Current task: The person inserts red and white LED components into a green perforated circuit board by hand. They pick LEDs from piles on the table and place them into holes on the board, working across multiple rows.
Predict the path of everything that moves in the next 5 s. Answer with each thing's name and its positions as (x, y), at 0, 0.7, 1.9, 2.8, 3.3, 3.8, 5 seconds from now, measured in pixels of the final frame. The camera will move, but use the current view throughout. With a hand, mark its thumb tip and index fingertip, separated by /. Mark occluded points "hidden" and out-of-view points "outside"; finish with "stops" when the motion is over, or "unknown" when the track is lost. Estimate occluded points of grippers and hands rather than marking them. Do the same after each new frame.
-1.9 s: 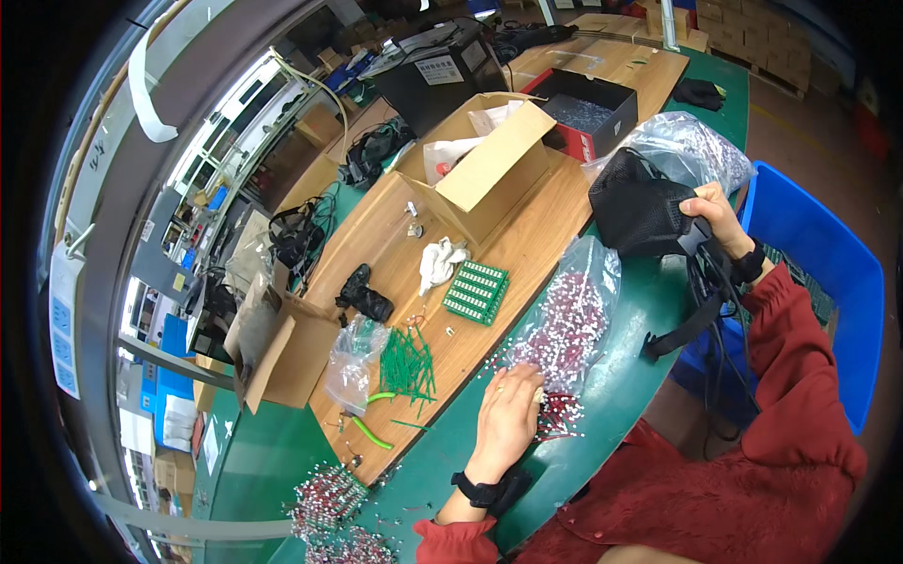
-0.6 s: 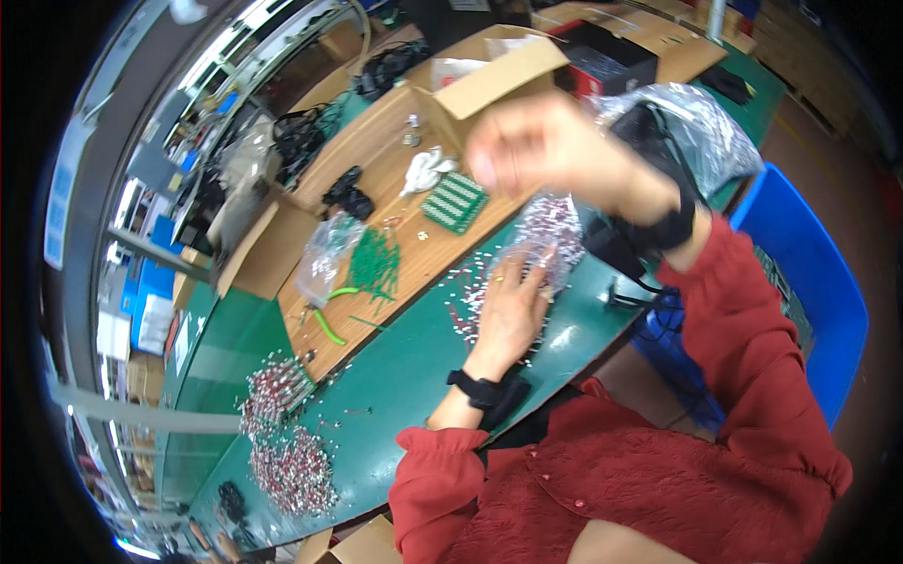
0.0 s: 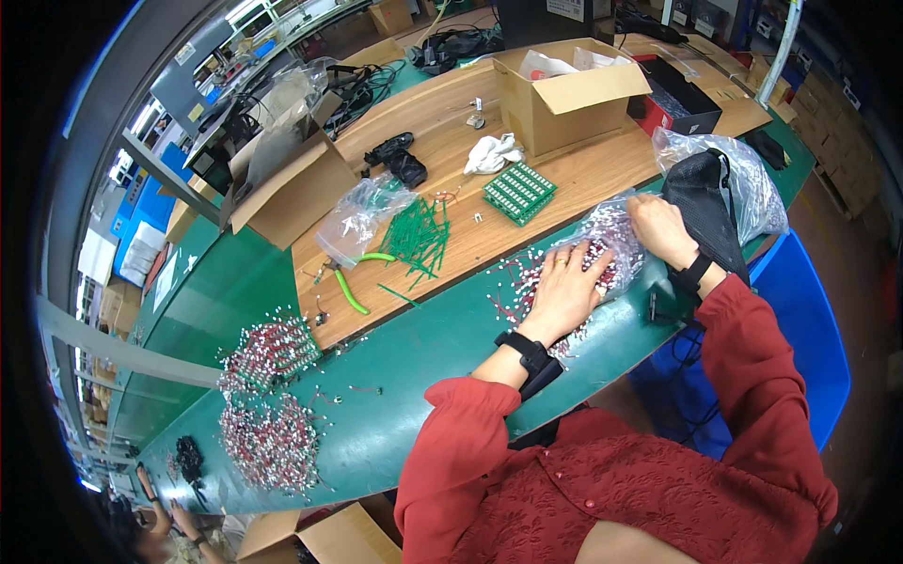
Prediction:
green circuit board: (519, 192) (519, 192) (516, 198) (479, 343) (491, 353) (487, 355) (495, 365)
left hand: (599, 290)/(609, 251) (565, 304)/(588, 272) (480, 356)/(471, 315) (448, 336)/(460, 322) (448, 341)/(462, 326) (450, 339)/(464, 324) (475, 348)/(481, 337)
right hand: (637, 216)/(637, 212) (618, 239)/(608, 232) (528, 237)/(530, 168) (542, 402)/(535, 366) (755, 64)/(744, 74) (750, 48)/(739, 50) (582, 357)/(587, 353)

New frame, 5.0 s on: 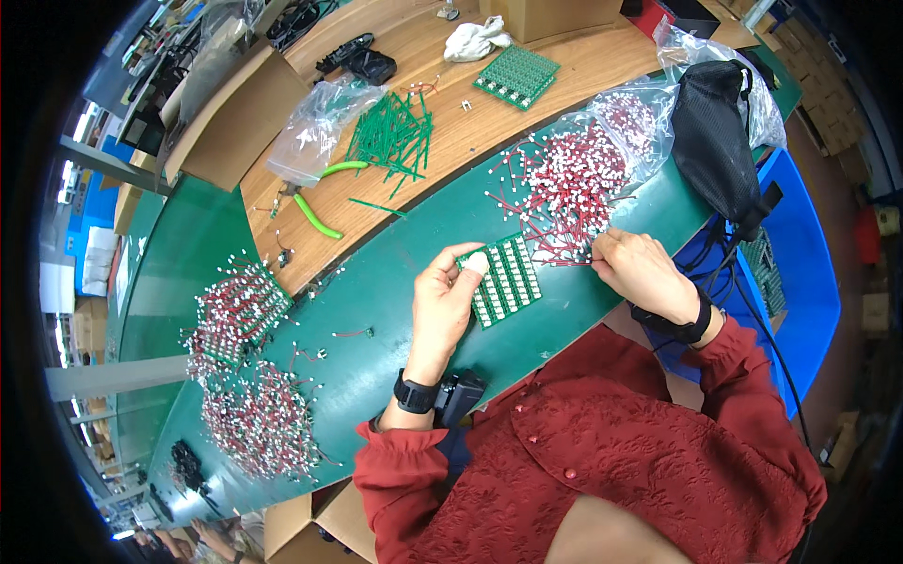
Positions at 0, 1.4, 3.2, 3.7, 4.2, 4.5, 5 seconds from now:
green circuit board: (501, 279) (485, 278) (537, 272) (540, 272) (529, 273) (534, 257) (549, 291)
red LED wire with white ends: (576, 262) (551, 258) (553, 258) (559, 249) (557, 247) (563, 240) (546, 259)
left hand: (479, 260)/(483, 246) (459, 272)/(460, 249) (523, 280)/(522, 265) (510, 277)/(504, 260) (475, 257)/(469, 239) (502, 275)/(501, 263) (515, 290)/(515, 290)
right hand: (599, 261)/(604, 256) (578, 265)/(570, 259) (537, 271)/(532, 266) (540, 264)/(539, 262) (542, 268)/(539, 266) (547, 256)/(544, 252) (531, 272)/(530, 269)

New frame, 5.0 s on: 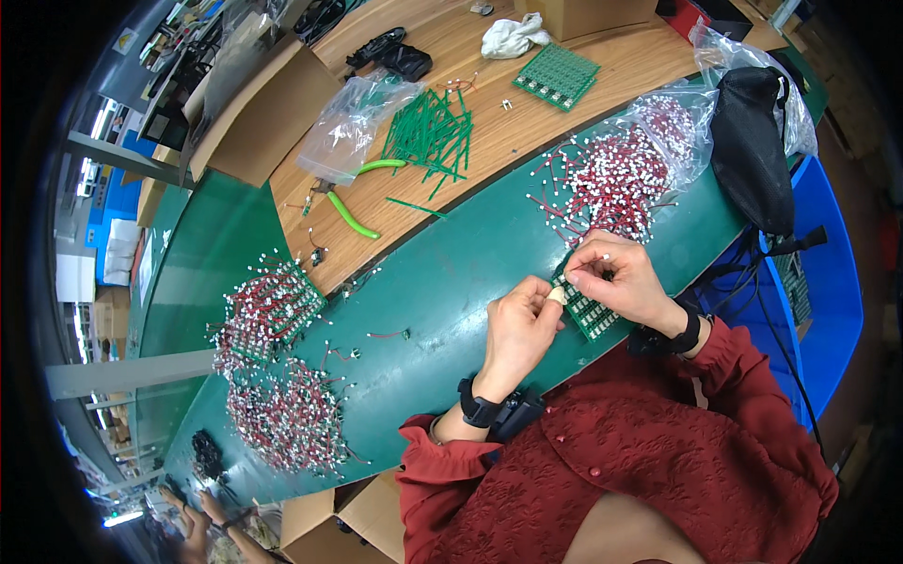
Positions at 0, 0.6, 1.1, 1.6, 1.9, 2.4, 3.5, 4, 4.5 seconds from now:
green circuit board: (587, 296) (592, 291) (591, 292) (591, 295) (591, 296) (583, 273) (593, 263) (554, 263) (573, 282)
red LED wire with white ends: (587, 265) (597, 287) (594, 287) (594, 288) (594, 287) (578, 294) (581, 315) hidden hidden
left hand: (554, 294)/(553, 294) (567, 297)/(575, 299) (566, 297)/(573, 299) (567, 297)/(575, 301) (569, 298)/(574, 304) (565, 298)/(571, 298) (568, 306)/(561, 304) (525, 296)/(522, 294) (543, 291)/(540, 297)
right hand: (571, 278)/(570, 275) (585, 287)/(584, 280) (583, 289)/(581, 281) (585, 288)/(581, 282) (587, 290)/(584, 282) (582, 286)/(584, 281) (581, 307)/(574, 294) (665, 231)/(665, 224) (685, 217)/(689, 217)

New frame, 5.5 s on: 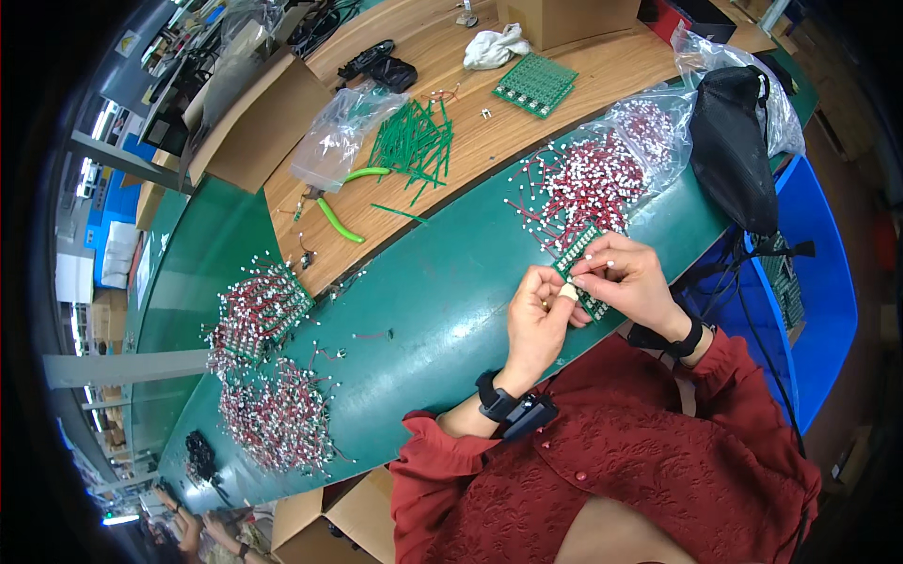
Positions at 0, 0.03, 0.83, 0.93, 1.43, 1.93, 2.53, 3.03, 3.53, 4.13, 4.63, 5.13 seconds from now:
green circuit board: (584, 269) (584, 270) (594, 258) (593, 258) (595, 258) (602, 261) (538, 296) (585, 298) (602, 275) (612, 260) stops
red LED wire with white ends: (591, 269) (592, 270) (593, 276) (594, 276) (594, 282) (581, 307) hidden hidden hidden hidden hidden hidden
red LED wire with white ends: (619, 270) (619, 270) (619, 270) (619, 270) (619, 270) (619, 270) (619, 270) (621, 260) (634, 259) (631, 272) (624, 283) (623, 282)
left hand: (569, 287)/(564, 283) (570, 287)/(564, 282) (577, 290)/(573, 281) (577, 290)/(572, 281) (583, 289)/(574, 289) (575, 295)/(572, 294) (514, 325)/(510, 330) (558, 313)/(556, 318) (583, 292)/(581, 296) (603, 291)/(598, 288) stops
right hand: (582, 281)/(576, 270) (584, 280)/(577, 270) (595, 279)/(598, 270) (596, 278)/(598, 270) (597, 283)/(597, 276) (591, 307)/(589, 292) (661, 253)/(661, 243) (642, 263)/(640, 255) (635, 269)/(628, 264) (617, 283)/(617, 276) (622, 290)/(627, 279) (621, 291)/(625, 280)

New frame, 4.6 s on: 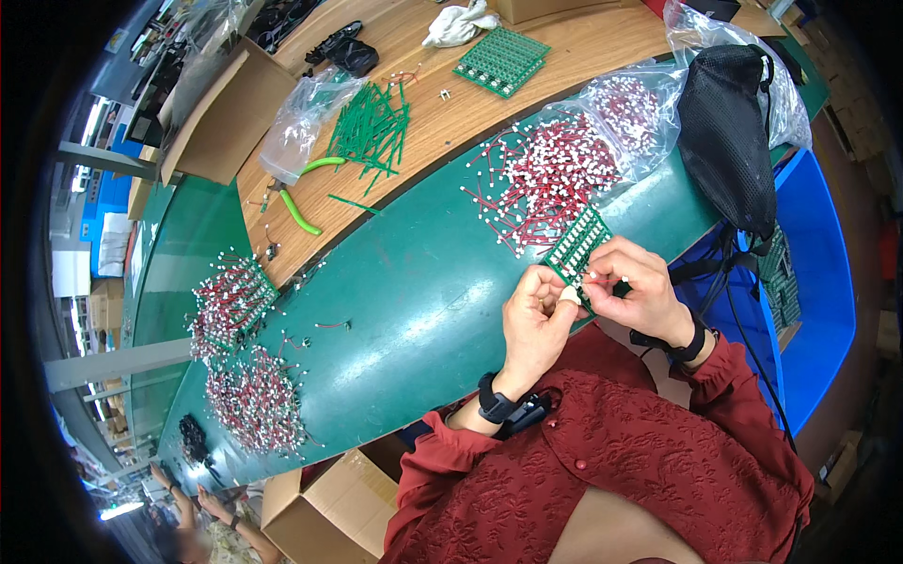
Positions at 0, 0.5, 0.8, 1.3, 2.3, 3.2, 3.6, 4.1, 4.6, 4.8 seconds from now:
green circuit board: (583, 250) (584, 248) (583, 248) (588, 250) (516, 287) (520, 278) (531, 274) (571, 247) stops
red LED wire with white ends: (588, 281) (588, 279) (589, 278) (588, 300) hidden hidden hidden hidden hidden hidden
red LED wire with white ends: hidden hidden hidden hidden hidden (560, 235) (595, 210) (597, 230) (610, 239) (610, 244)
left hand: (570, 291)/(563, 284) (569, 291)/(562, 283) (574, 287)/(564, 286) (572, 290)/(564, 290) (489, 313)/(481, 310) (496, 302)/(489, 299) (506, 296)/(499, 293) (553, 272)/(546, 265) (567, 283)/(553, 269) (569, 293)/(557, 278)
right hand: (590, 287)/(594, 276) (588, 287)/(592, 277) (589, 286)/(594, 278) (588, 303)/(584, 287) (582, 248)/(566, 229) (591, 237)/(591, 232) (602, 212)/(593, 205) (591, 242)/(589, 240) (595, 251)/(594, 243) (595, 257)/(593, 250)

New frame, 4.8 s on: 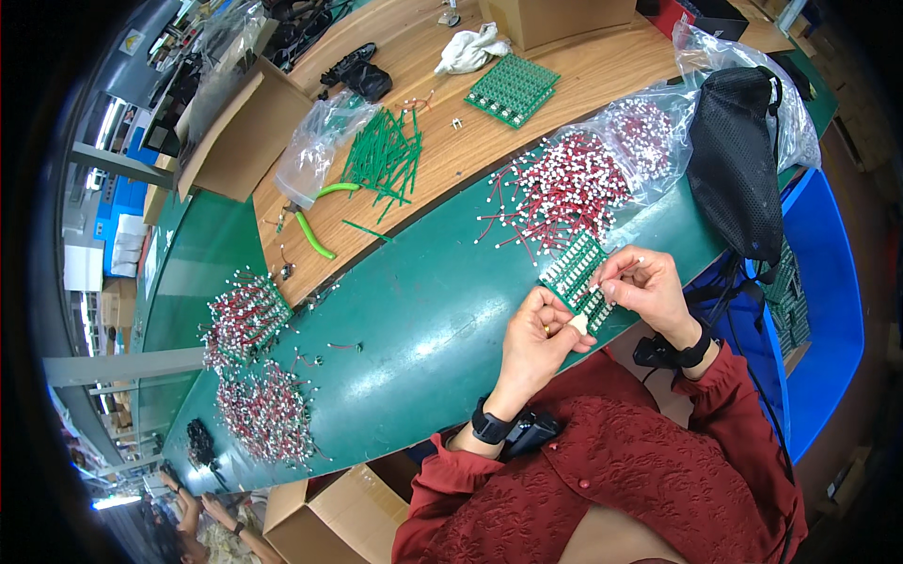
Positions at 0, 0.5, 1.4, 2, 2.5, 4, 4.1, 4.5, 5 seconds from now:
red LED wire with white ends: (618, 274) (613, 289) (595, 305) (598, 313) (591, 325) (592, 321) (589, 324) (602, 307) (597, 306)
right hand: (602, 287)/(600, 279) (599, 302)/(600, 296) (598, 317)/(601, 309) (596, 324)/(594, 310) (594, 326)/(589, 312) (596, 329)/(594, 314) (598, 331)/(594, 317) (597, 316)/(596, 306) (598, 314)/(599, 306)

